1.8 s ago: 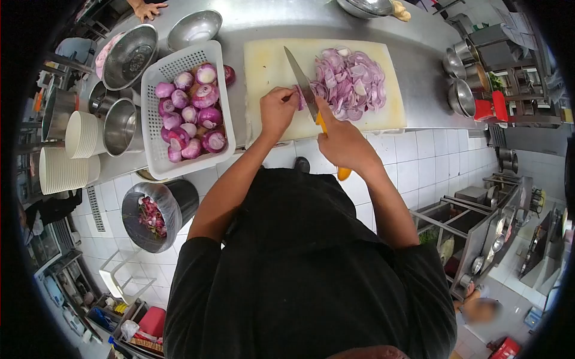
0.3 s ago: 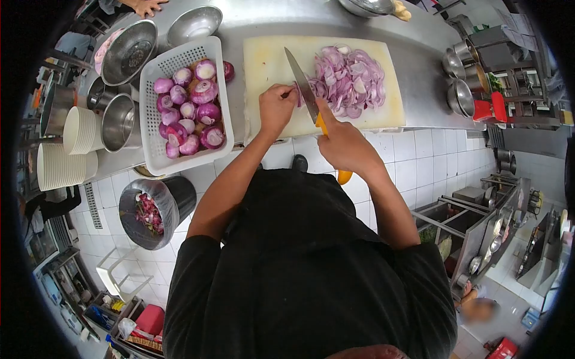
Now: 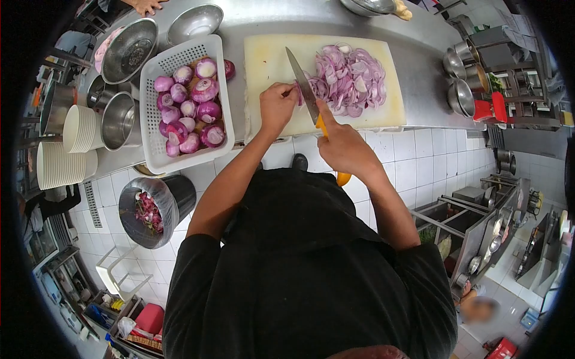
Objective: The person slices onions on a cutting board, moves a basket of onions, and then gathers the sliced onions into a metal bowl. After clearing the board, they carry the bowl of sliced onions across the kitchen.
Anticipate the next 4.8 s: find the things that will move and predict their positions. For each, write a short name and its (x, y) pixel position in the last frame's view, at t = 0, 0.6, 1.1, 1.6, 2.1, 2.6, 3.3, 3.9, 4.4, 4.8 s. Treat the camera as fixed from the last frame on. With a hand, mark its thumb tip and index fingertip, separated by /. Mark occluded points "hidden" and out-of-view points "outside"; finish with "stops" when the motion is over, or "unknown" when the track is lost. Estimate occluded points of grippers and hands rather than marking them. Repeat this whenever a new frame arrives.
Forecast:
kitchen knife with orange handle: (312, 103) (308, 102) (299, 88) (308, 74) (296, 89) (324, 75) (313, 75) (312, 85) (315, 96) (314, 100)
dark red onion half: (229, 69) (229, 69) (229, 69) (229, 69) hidden hidden (288, 83) (294, 91) stops
left hand: (295, 90)/(295, 87) (295, 90)/(294, 87) (295, 89)/(293, 86) (302, 89)/(300, 84) (236, 69)/(232, 63) (239, 54)/(239, 49) (284, 97)/(292, 70) (297, 100)/(291, 82) (295, 92)/(294, 80) (292, 87)/(291, 80)
right hand: (323, 139)/(325, 101) (318, 140)/(322, 103) (305, 135)/(311, 100) (317, 107)/(321, 75) (301, 122)/(307, 91) (328, 110)/(334, 82) (321, 106)/(328, 92) (320, 115)/(327, 97) (324, 126)/(326, 95) (325, 134)/(328, 100)

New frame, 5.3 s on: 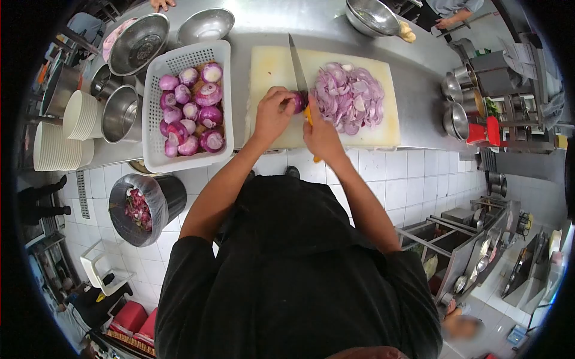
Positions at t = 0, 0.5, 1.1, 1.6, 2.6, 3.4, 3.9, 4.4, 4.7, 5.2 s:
kitchen knife with orange handle: (304, 92) (307, 108) (310, 112) (308, 95) (310, 109) (307, 106) (309, 111) (297, 95) (307, 106) (298, 99)
right hand: (306, 124)/(315, 94) (313, 144)/(319, 110) (317, 148)/(322, 114) (315, 122)/(320, 91) (317, 139)/(322, 104) (317, 135)/(319, 101) (317, 142)/(321, 108) (301, 129)/(308, 97) (317, 134)/(318, 99) (303, 137)/(310, 104)

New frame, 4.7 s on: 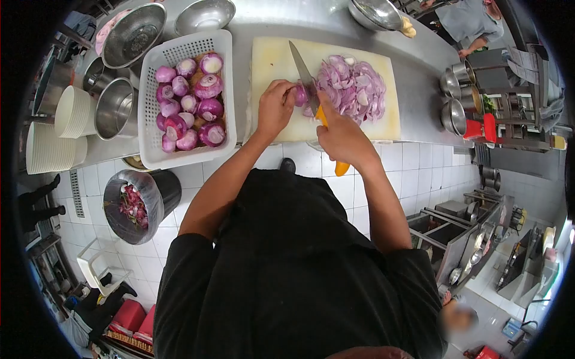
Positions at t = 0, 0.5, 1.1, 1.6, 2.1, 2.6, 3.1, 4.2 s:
kitchen knife with orange handle: (314, 100) (303, 92) (320, 88) (324, 111) (324, 114) (312, 90) (310, 103) (309, 89)
right hand: (323, 128)/(324, 93) (307, 130)/(314, 97) (327, 119)/(330, 87) (332, 143)/(336, 110) (331, 147)/(336, 114) (315, 121)/(323, 90) (313, 137)/(323, 103) (311, 121)/(321, 88)

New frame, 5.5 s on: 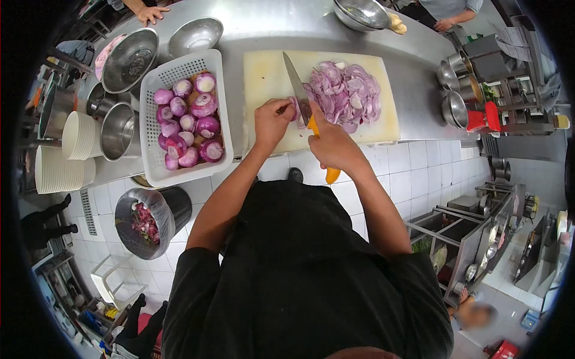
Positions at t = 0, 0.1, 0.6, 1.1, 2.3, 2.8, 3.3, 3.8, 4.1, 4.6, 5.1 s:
kitchen knife with orange handle: (306, 110) (308, 116) (304, 118) (305, 107) (302, 119) (295, 110) (297, 98) (300, 92) (308, 95) (310, 107) (302, 97)
left hand: (292, 106)/(290, 102) (292, 107)/(290, 102) (291, 106)/(290, 102) (291, 107)/(290, 102) (291, 107)/(291, 103) (290, 106)/(289, 103) (292, 106)/(290, 102) (296, 104)/(294, 97) (283, 110)/(281, 102) (290, 141)/(290, 131) (178, 172)/(162, 155)
right hand: (315, 140)/(317, 106) (318, 145)/(318, 111) (313, 149)/(316, 113) (313, 137)/(315, 104) (308, 148)/(313, 115) (298, 145)/(307, 110) (299, 130)/(309, 97) (302, 121)/(310, 89) (310, 125)/(319, 92) (320, 136)/(324, 106) (312, 123)/(313, 94)

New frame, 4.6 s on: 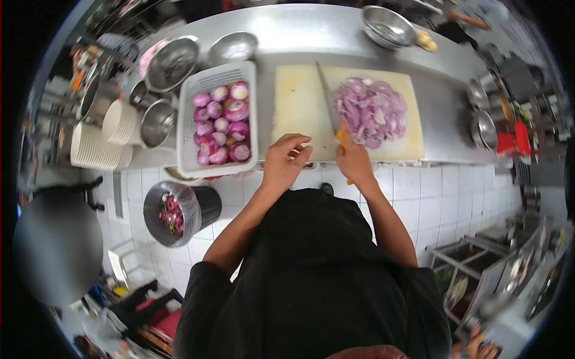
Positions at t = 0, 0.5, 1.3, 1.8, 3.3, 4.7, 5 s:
kitchen knife with orange handle: (333, 120) (326, 110) (321, 109) (326, 111) (317, 117) (333, 111) (363, 129)
large peeled red onion: (236, 109) (236, 109) (236, 109) (240, 108) (303, 110) (296, 92) (299, 97)
left hand: (309, 148)/(310, 140) (206, 165)/(194, 148) (208, 152)/(198, 130) (245, 116)/(239, 96) (305, 114)/(299, 104) (299, 100)/(292, 82) (322, 102)/(315, 81)
right hand: (342, 148)/(346, 119) (334, 135)/(336, 108) (325, 133)/(334, 127) (333, 135)/(338, 130) (325, 140)/(335, 137) (334, 136)/(343, 137) (362, 154)/(366, 158)

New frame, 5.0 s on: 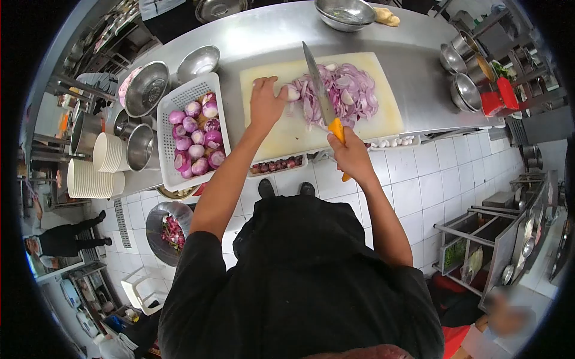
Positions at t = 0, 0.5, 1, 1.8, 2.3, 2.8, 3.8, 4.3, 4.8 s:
kitchen knife with orange handle: (328, 111) (320, 122) (307, 121) (305, 114) (297, 106) (296, 101) (298, 107) (300, 116) (299, 110)
large peeled red onion: (262, 95) (268, 103) (269, 125) (287, 109) stops
pale purple onion half: (292, 92) (261, 87) stops
left hand: (284, 95)/(274, 77) (271, 110)/(270, 98) (273, 133)/(268, 119) (286, 109)/(284, 103) stops
right hand: (331, 137)/(338, 140) (323, 144)/(328, 151) (313, 144)/(321, 135) (313, 136)/(321, 126) (302, 127)/(310, 119) (302, 121)/(309, 113) (304, 128)/(310, 119) (309, 138)/(315, 132) (308, 133)/(315, 125)

